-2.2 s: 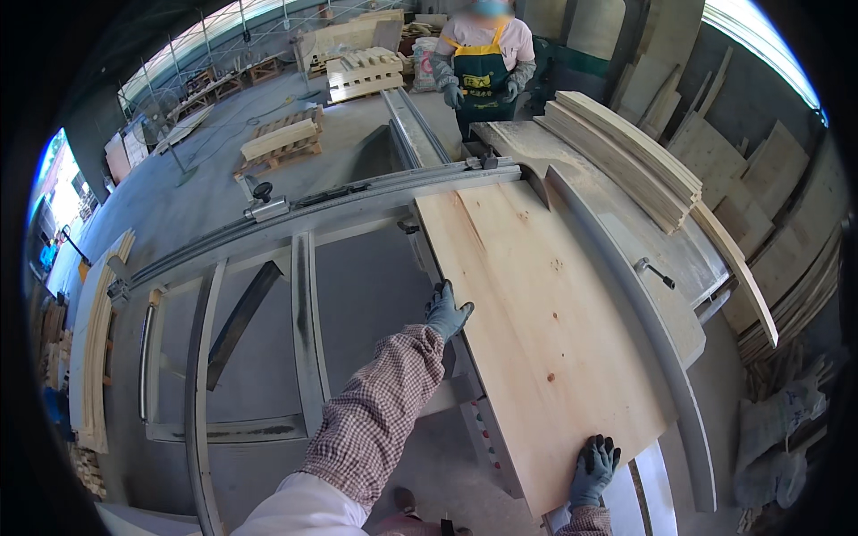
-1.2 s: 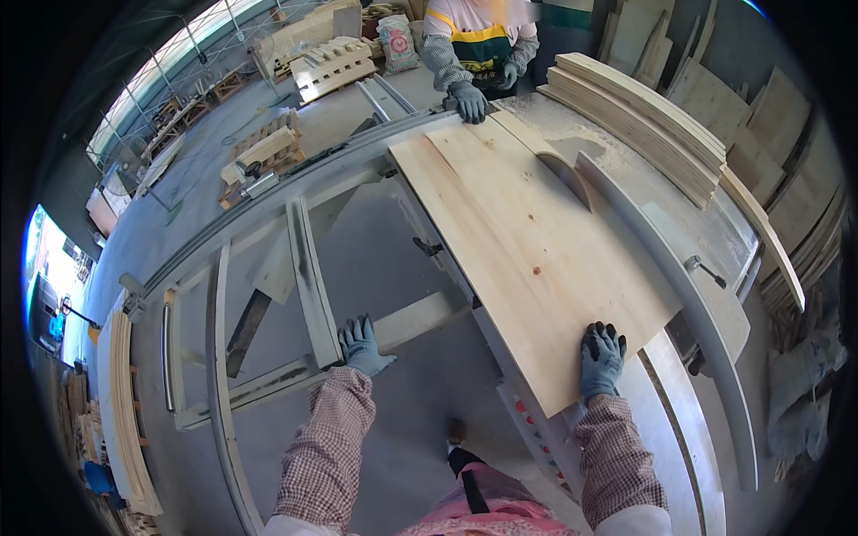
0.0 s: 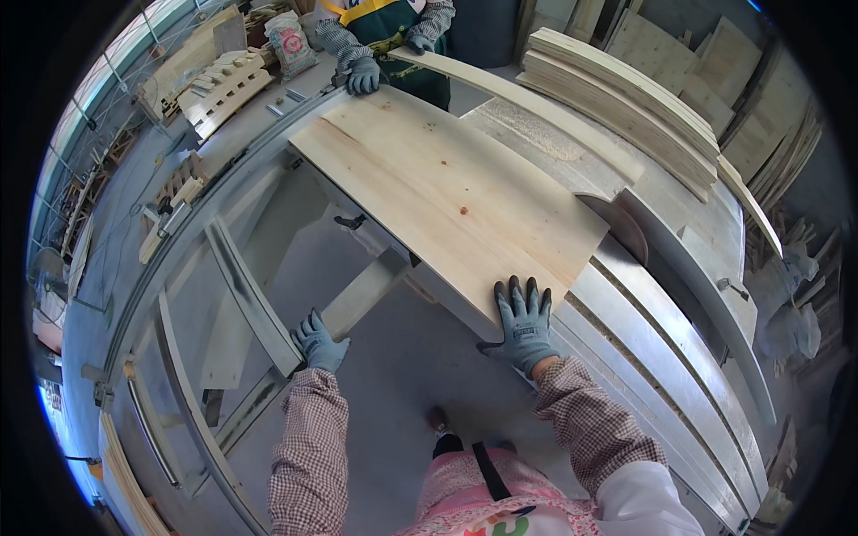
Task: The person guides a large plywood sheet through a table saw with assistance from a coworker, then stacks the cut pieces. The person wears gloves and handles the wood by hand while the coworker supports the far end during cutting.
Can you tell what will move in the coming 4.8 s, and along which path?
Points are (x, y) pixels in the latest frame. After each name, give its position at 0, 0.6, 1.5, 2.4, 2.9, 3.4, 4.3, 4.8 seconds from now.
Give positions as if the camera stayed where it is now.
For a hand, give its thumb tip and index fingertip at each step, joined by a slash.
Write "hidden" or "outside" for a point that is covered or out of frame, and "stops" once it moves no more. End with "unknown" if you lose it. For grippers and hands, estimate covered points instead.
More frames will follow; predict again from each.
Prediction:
plywood sheet: (456, 194) (460, 219) (450, 209) (440, 203) (455, 181) (451, 164) (452, 156) (460, 163)
metal sliding saw table with frame: (249, 295) (256, 291) (256, 297) (242, 277) (240, 286) (240, 286) (246, 294) (259, 303)
left hand: (349, 343)/(311, 311) (356, 340)/(320, 310) (357, 341)/(328, 319) (385, 229)/(356, 208) unknown
right hand: (492, 334)/(507, 281) (537, 367)/(531, 336) (526, 387)/(536, 351) (521, 384)/(533, 347) (526, 341)/(540, 302) (528, 327)/(540, 291) (522, 316)/(532, 275) (527, 305)/(533, 265)

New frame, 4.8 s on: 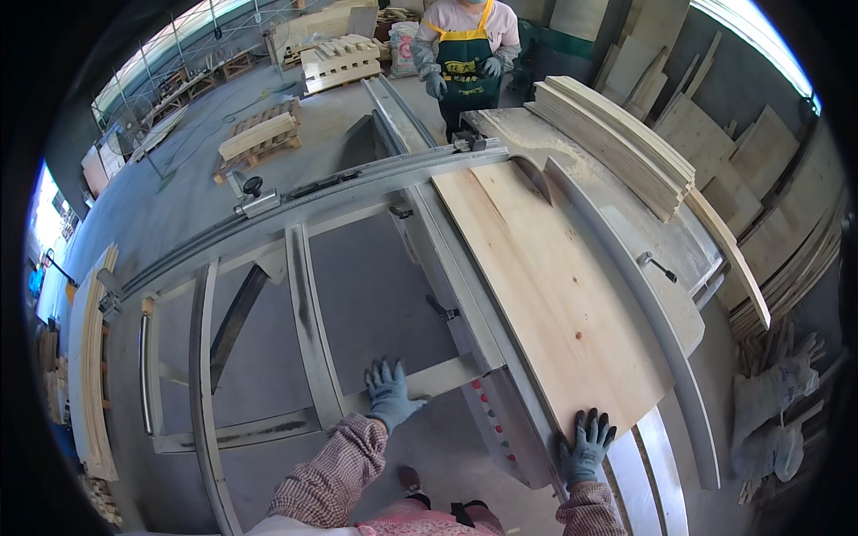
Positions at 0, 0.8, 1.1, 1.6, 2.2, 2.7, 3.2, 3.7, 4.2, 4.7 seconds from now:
plywood sheet: (563, 288) (566, 304) (571, 302) (577, 313) (561, 313) (556, 317) (555, 319) (546, 307) stops
left hand: (429, 400)/(402, 355) (399, 412)/(379, 367) (393, 407)/(374, 368) (389, 403)/(370, 366) (399, 404)/(381, 367) (401, 407)/(381, 371) (394, 409)/(376, 371) (404, 414)/(386, 376) (456, 345)/(436, 312) (479, 313)/(451, 288)
right hand: (561, 443)/(583, 414) (558, 439)/(580, 410) (552, 441)/(575, 411) (548, 440)/(573, 410) (552, 445)/(582, 421) (551, 463)/(578, 443) (548, 466)/(572, 445) (546, 464)/(583, 434) (545, 469)/(581, 441) (544, 474)/(575, 450)

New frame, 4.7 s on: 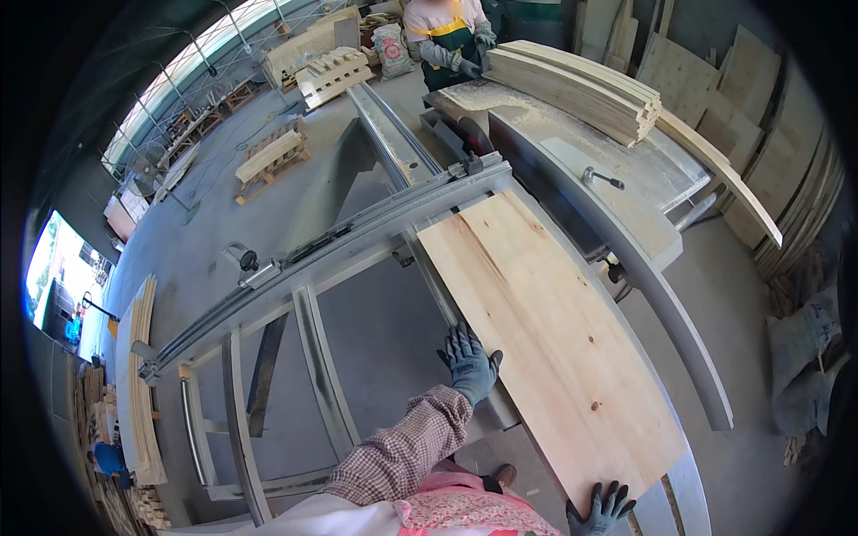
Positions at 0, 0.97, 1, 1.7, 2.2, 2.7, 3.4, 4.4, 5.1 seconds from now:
plywood sheet: (563, 338) (585, 311) (585, 311) (577, 304) (583, 303) (592, 309) (602, 331) (594, 353) (585, 371)
metal sliding saw table with frame: (324, 373) (321, 373) (321, 373) (322, 378) (327, 383) (332, 371) (325, 360) (323, 355) (334, 361)
left hand: (500, 352)/(467, 329) (528, 316)/(500, 294) (527, 316)/(500, 294) (521, 305)/(493, 284) (530, 298)/(500, 278) (457, 437)/(427, 399) (421, 441)/(396, 407) (420, 438)/(394, 405) (429, 442)/(404, 410)
right hand: (570, 506)/(600, 483) (597, 474)/(623, 453) (597, 475)/(621, 454) (595, 471)/(606, 446) (597, 468)/(614, 439) (605, 450)/(616, 424) (601, 443)/(612, 418) (596, 452)/(618, 430) (597, 516)/(615, 493)

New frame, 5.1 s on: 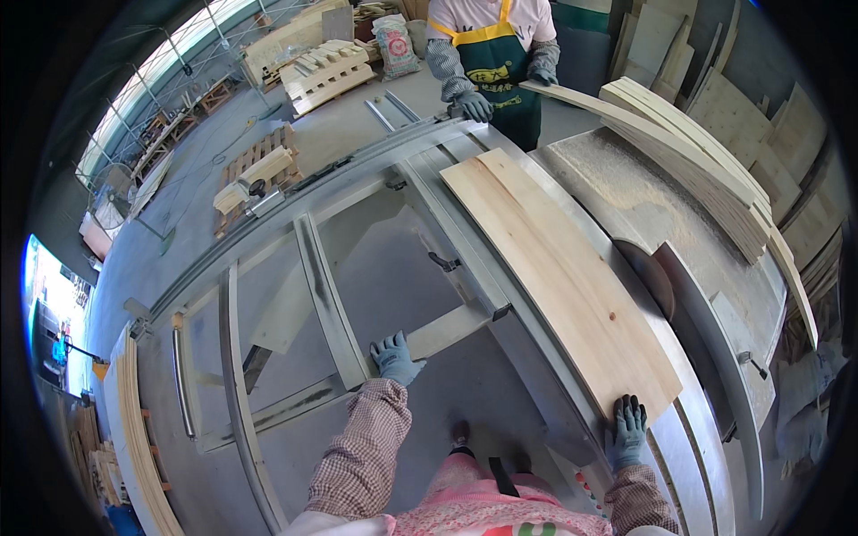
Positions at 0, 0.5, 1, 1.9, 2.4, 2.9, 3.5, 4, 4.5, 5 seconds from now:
plywood sheet: (570, 275) (564, 274) (568, 267) (566, 244) (570, 213) (567, 211) (567, 211) (576, 220) (583, 216) (585, 221)
metal sliding saw table with frame: (328, 299) (323, 302) (326, 307) (323, 278) (322, 277) (322, 277) (327, 282) (323, 311) (325, 303) (319, 300)
left hand: (424, 364)/(399, 331) (423, 367)/(396, 333) (422, 364)/(401, 333) (519, 241)/(492, 225) (519, 208)/(499, 195) (516, 206)/(496, 194) (521, 198)/(501, 188) (447, 346)/(419, 311) (425, 365)/(399, 326) (420, 363)/(395, 327)
right hand: (607, 432)/(622, 400) (602, 434)/(617, 402) (608, 430)/(621, 402) (617, 409)/(629, 378) (629, 358)/(638, 331) (624, 351)/(628, 328) (627, 348)/(629, 325) (632, 341)/(629, 315) (625, 332)/(624, 304) (621, 330)/(618, 305)

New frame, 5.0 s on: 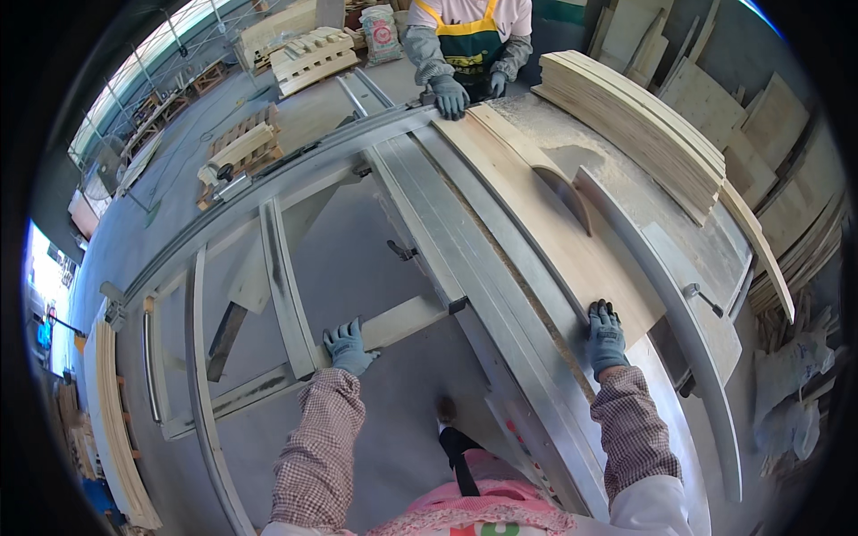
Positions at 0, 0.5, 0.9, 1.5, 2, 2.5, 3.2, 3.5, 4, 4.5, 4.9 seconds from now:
plywood sheet: (560, 214) (567, 220) (555, 233) (548, 298) (550, 305) (545, 296) (535, 295) (539, 284) (557, 212) stops
left hand: (380, 356)/(356, 317) (373, 352)/(349, 316) (376, 351)/(351, 314) (380, 354)/(359, 319) (374, 351)/(352, 314) (380, 358)/(355, 321) (403, 334)/(386, 305) (496, 275)/(467, 251) (516, 196)/(493, 183) (513, 187)/(493, 173) (513, 183)/(493, 171)
right hand: (594, 332)/(592, 304) (589, 332)/(588, 304) (592, 334)/(589, 309) (594, 451)/(597, 430) (590, 455)/(594, 435) (604, 456)/(616, 433) (605, 458)/(617, 438) (602, 461)/(617, 443) (626, 369)/(638, 343) (627, 349)/(637, 328) (637, 389)/(649, 364)

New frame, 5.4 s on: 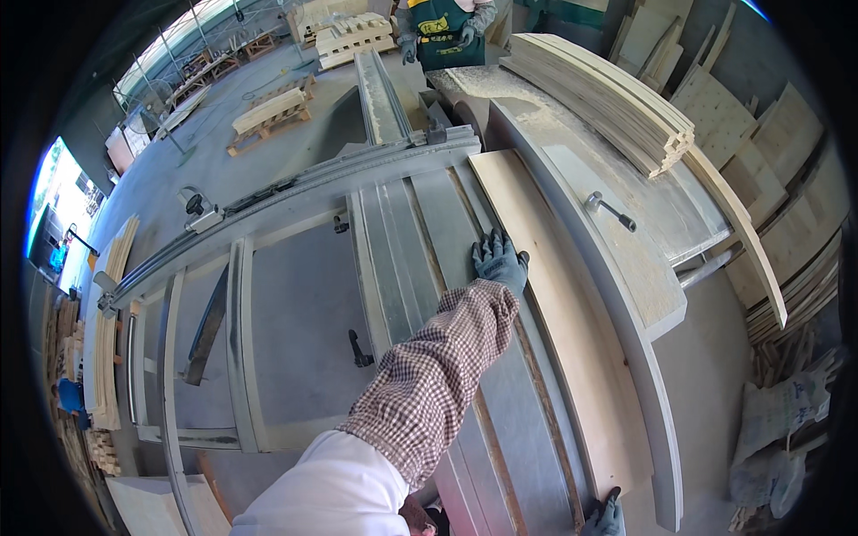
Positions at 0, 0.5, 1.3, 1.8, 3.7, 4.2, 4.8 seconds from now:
plywood sheet: (570, 306) (573, 306) (583, 316) (585, 307) (586, 324) (589, 334) (588, 325)
metal sliding saw table with frame: (244, 344) (246, 346) (248, 351) (258, 328) (257, 317) stops
left hand: (524, 254)/(503, 234) (524, 253)/(503, 230) (544, 301)/(528, 274) (374, 453)/(358, 411) (345, 419)/(336, 378) stops
right hand: (596, 511)/(617, 490) (594, 505)/(615, 481) (600, 493)/(614, 470) (609, 476)/(620, 453) (606, 471)/(615, 451) stops

